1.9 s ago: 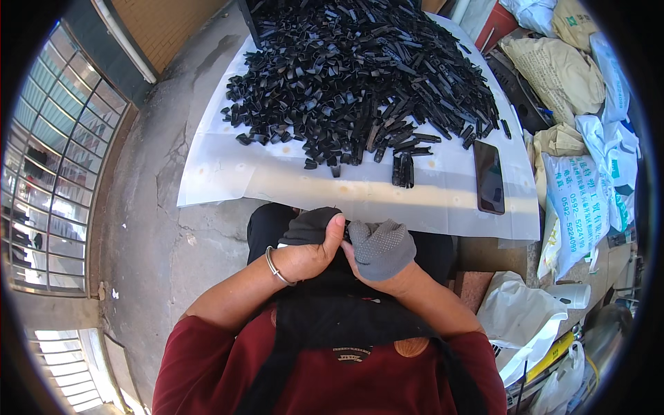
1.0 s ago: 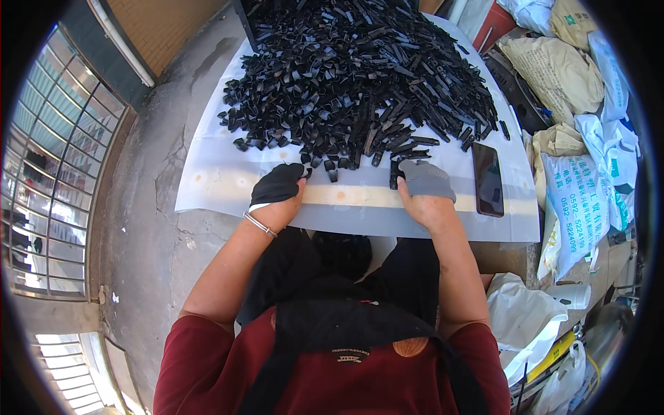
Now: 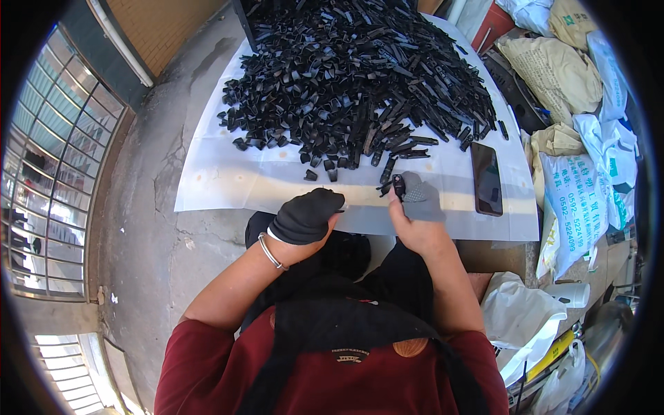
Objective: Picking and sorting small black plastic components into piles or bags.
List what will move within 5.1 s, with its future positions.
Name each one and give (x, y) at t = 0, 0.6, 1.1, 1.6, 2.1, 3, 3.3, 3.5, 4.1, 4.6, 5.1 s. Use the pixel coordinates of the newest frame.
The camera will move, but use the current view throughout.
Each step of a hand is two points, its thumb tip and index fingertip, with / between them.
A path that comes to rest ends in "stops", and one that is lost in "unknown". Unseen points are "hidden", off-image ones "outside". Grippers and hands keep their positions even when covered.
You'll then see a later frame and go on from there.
black smartphone: (487, 178) (487, 178) (487, 178) (487, 178) (487, 178) (476, 156) (225, 151) (210, 170) (225, 176) stops
long black plastic piece: (399, 188) (364, 220) (347, 223) (344, 222) (349, 230) hidden hidden hidden (344, 255) hidden hidden
left hand: (336, 215)/(337, 202) (339, 219)/(341, 220) (318, 210)/(329, 220) (326, 205)/(329, 217) (341, 216)/(342, 222) (344, 255)/(339, 251) (346, 255)/(345, 246) (347, 257)/(352, 240) (337, 242)/(338, 251) (347, 228)/(340, 232) (310, 177)/(307, 169)
right hand: (392, 200)/(398, 187) (352, 228)/(356, 215) (352, 233)/(356, 214) (355, 235)/(359, 217) (352, 240)/(354, 219) (471, 181)/(483, 167) (264, 182)/(268, 139) (237, 192)/(242, 162) (344, 270)/(349, 248) (350, 253)/(357, 236) (382, 195)/(393, 189)

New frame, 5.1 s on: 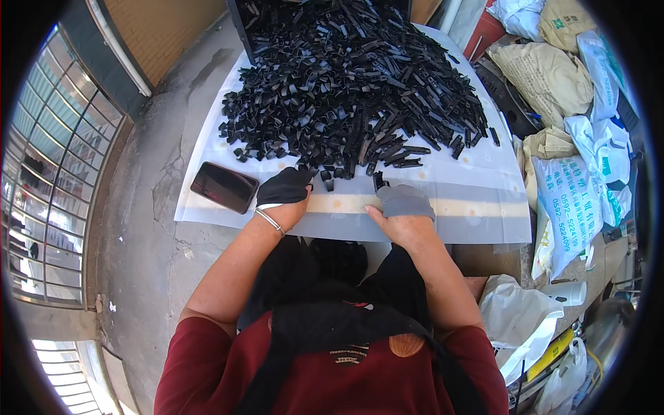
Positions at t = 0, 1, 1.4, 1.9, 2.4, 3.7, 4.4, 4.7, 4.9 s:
long black plastic piece: (374, 197) (374, 197) (374, 197) (374, 197) (374, 197) (337, 240) stops
long black plastic piece: (379, 182) (337, 238) (338, 234) (337, 242) (332, 231) hidden hidden hidden hidden
left hand: (307, 187)/(305, 179) (329, 240)/(330, 232) (320, 212)/(328, 221) (328, 228)/(331, 236) (326, 210)/(313, 208) (319, 230)/(326, 240) (331, 231)/(329, 242) (326, 228)/(325, 246) (323, 225)/(324, 242)
right hand: (377, 204)/(387, 197) (333, 248)/(341, 228) (348, 249)/(350, 233) (337, 252)/(343, 241) (351, 234)/(359, 219) (332, 253)/(336, 233) (339, 254)/(343, 237) (340, 256)/(345, 239) (345, 257)/(350, 239)

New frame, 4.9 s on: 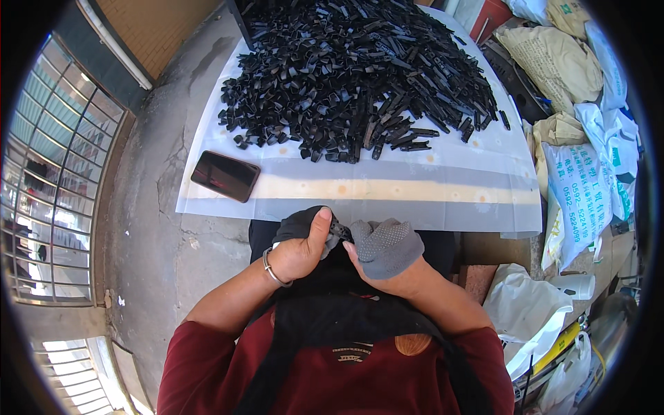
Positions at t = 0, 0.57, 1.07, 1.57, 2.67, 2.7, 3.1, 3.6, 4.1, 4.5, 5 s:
long black plastic piece: (416, 146) (403, 158) (390, 168) (348, 219) (341, 226) (341, 226) hidden hidden hidden hidden hidden
long black plastic piece: hidden hidden hidden (379, 151) (379, 151) (379, 151) (379, 151) (364, 176) (348, 202) (351, 208) (345, 215)
left hand: (327, 213)/(329, 230) (332, 169)/(321, 155) (328, 162)/(326, 151) (338, 219)/(329, 210) (330, 209)/(336, 218) (330, 209)/(334, 219) (340, 220)/(333, 222) (340, 160)/(340, 150) (335, 204)/(337, 205) (324, 195)/(333, 207) (329, 193)/(337, 209)
right hand: (351, 246)/(356, 227) (414, 159)/(416, 148) (397, 177)/(401, 166) (346, 230)/(347, 207) (352, 236)/(356, 219) (351, 236)/(356, 220) (338, 246)/(343, 229) (386, 160)/(381, 151) (352, 209)/(354, 192) (347, 223)/(354, 207) (351, 223)/(356, 210)

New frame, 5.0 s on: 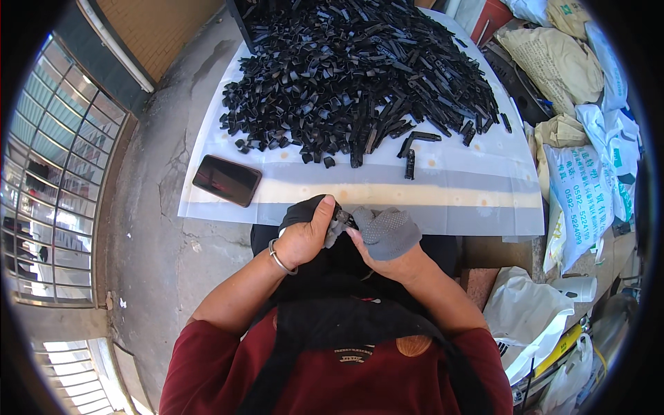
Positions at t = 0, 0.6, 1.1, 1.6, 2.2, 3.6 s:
long black plastic piece: (345, 219) (333, 239) hidden hidden hidden hidden
long black plastic piece: (410, 164) (410, 164) (402, 165) (356, 207) (343, 231) (338, 241)
small curved black plastic clip: (329, 162) (329, 162) (332, 162) (338, 191) (330, 194) (330, 194)
left hand: (329, 198)/(337, 213) (330, 191)/(319, 195) (324, 169)/(326, 158) (332, 190)/(328, 188) (320, 220)/(324, 229) (330, 227)/(334, 243)
right hand: (351, 227)/(356, 215) (358, 226)/(364, 213) (404, 178)/(405, 161) (353, 211)/(361, 192) (341, 247)/(347, 227) (339, 250)/(341, 232)

